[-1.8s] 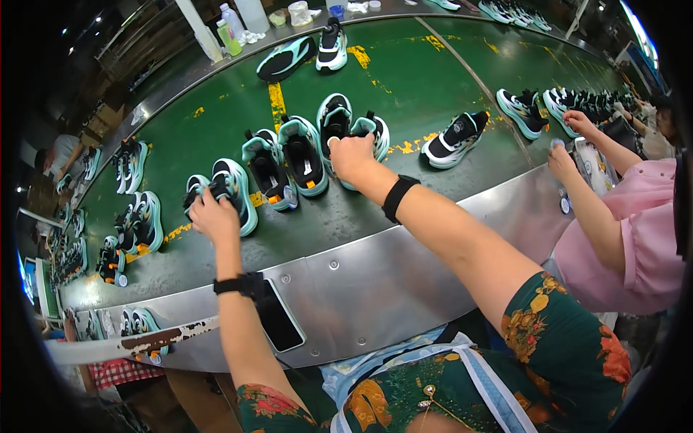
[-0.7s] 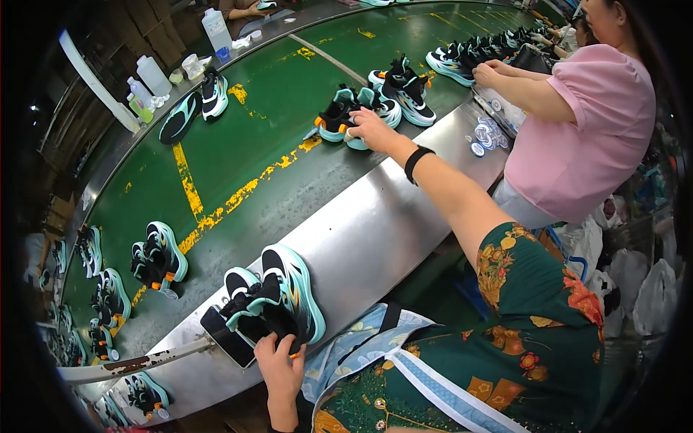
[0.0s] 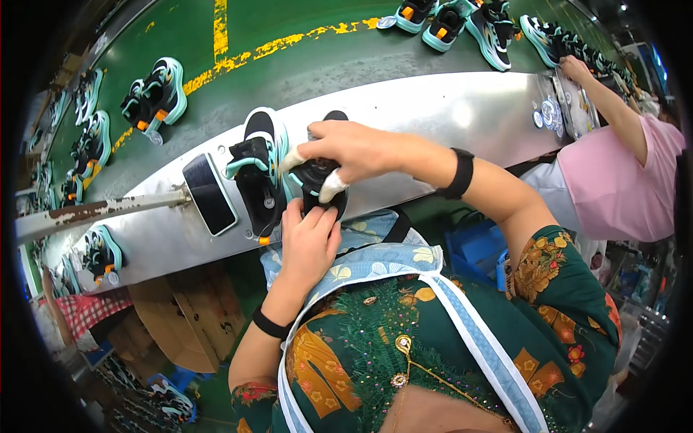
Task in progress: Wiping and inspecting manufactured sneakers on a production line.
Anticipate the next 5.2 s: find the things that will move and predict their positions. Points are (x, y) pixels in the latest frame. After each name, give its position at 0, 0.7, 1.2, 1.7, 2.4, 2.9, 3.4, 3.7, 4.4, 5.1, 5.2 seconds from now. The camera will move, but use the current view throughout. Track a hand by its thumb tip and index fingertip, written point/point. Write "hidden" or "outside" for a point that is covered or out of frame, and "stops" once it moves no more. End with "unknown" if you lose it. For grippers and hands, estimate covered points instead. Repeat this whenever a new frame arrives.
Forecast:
black and mint sneaker: (260, 173) (260, 173) (260, 173) (271, 171) (274, 151) (302, 190) (315, 195) (321, 176) (342, 173) (361, 169) (361, 169)
black and mint sneaker: (325, 173) (333, 177) (324, 175) (339, 198) (339, 198) (350, 182) (360, 187) (373, 170) (390, 167) (396, 165) (399, 163)
left hand: (336, 225)/(334, 210) (324, 205)/(317, 198) (338, 203)/(349, 208) (250, 178)/(252, 178) (305, 188)/(302, 192) (335, 183)/(330, 171) (336, 192)/(336, 162) (325, 191)/(327, 168) (337, 186)/(337, 161) (393, 191)/(405, 187) (396, 187)/(407, 183)
right hand: (327, 186)/(285, 158) (353, 191)/(328, 181) (339, 187)/(322, 167) (287, 177)/(258, 167) (290, 163)/(289, 146) (384, 192)/(369, 179) (399, 191)/(385, 174) (388, 186)/(381, 165) (391, 180)/(391, 160) (401, 181)/(388, 165) (397, 182)/(390, 169)

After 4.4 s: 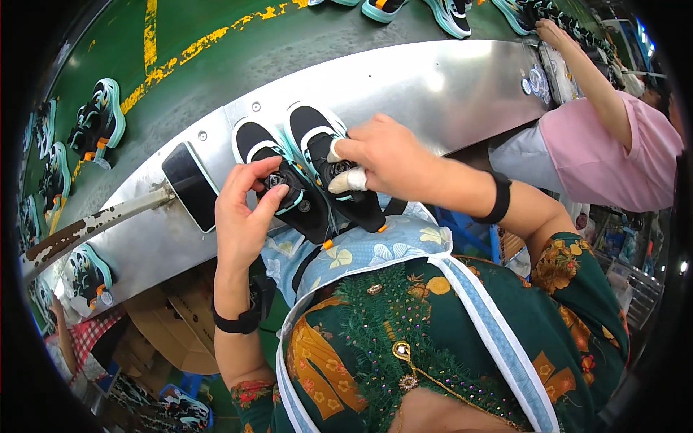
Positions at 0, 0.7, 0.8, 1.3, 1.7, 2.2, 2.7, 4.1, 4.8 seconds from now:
black and mint sneaker: (279, 179) (292, 174) (292, 174) (292, 174) (292, 174) (302, 169) (309, 157) (318, 152) (322, 132)
black and mint sneaker: (334, 165) (341, 161) (345, 158) (361, 144) (367, 143) stops
left hand: (281, 192)/(278, 163) (345, 191)/(361, 183) (348, 185)/(364, 178) (361, 178)/(376, 175) (363, 210)/(376, 211) (309, 182)/(293, 149) (321, 176)/(315, 144) (322, 170)/(320, 150) (326, 167)/(346, 166)
right hand: (341, 178)/(339, 154) (352, 179)/(335, 162) (348, 180)/(338, 166) (373, 164)/(378, 143) (368, 131)/(365, 117) (270, 152)/(260, 124) (281, 137)/(266, 116) (293, 126)/(274, 105) (337, 157)/(329, 141)

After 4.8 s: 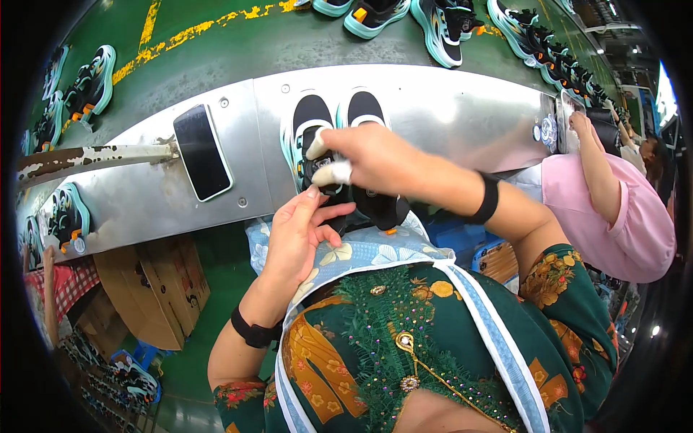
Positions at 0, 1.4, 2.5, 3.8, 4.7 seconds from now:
black and mint sneaker: (314, 152) (343, 147) (191, 20) stops
black and mint sneaker: (374, 157) (392, 152) outside stops
black and mint sneaker: (330, 5) (330, 5) outside (317, 125) (317, 125)
black and mint sneaker: (376, 16) (376, 16) outside (394, 140) (408, 144)
left hand: (312, 186)/(332, 186) (347, 208)/(336, 172) (301, 14)/(302, 1) (370, 159)/(371, 164) (393, 167)/(393, 177)
right hand: (324, 178)/(321, 157) (397, 164)/(379, 140) (412, 25)/(413, 13) (411, 150)/(380, 135) (409, 160)/(393, 144)

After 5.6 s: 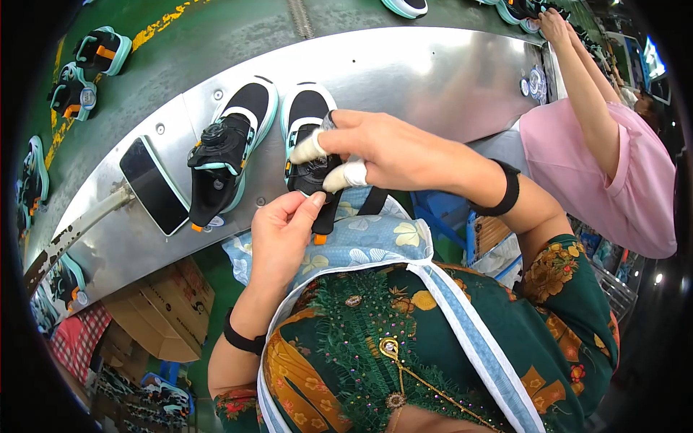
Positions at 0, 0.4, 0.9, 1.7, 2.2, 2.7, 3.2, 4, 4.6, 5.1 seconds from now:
black and mint sneaker: (231, 152) (231, 152) (231, 152) (231, 152) (231, 152) (231, 152) (248, 148) (282, 151) (293, 150) (302, 146)
black and mint sneaker: (311, 155) (313, 155) (316, 154) (318, 149) (324, 146) (320, 149) (417, 89) stops
left hand: (322, 196)/(323, 218) (323, 195)/(323, 216) (324, 193)/(324, 216) (333, 193)/(284, 138) (333, 187)/(300, 129) (338, 195)/(287, 134) (230, 179)/(214, 145) (267, 185)/(255, 167) (294, 180)/(273, 156) (302, 183)/(273, 146)
right hand: (324, 180)/(318, 152) (321, 187)/(317, 158) (325, 174)/(315, 150) (329, 182)/(311, 161) (331, 182)/(314, 157) (333, 168)/(318, 134) (321, 154)/(301, 118) (301, 174)/(263, 144) (305, 168)/(286, 143) (308, 172)/(301, 143)

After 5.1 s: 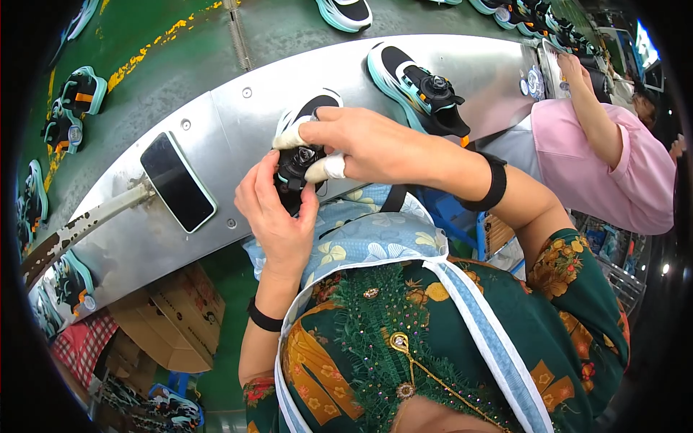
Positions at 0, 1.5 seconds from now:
black and mint sneaker: (303, 152) (318, 144)
left hand: (304, 187)/(274, 152) (317, 179)/(287, 147)
right hand: (310, 177)/(302, 149) (321, 163)/(322, 141)

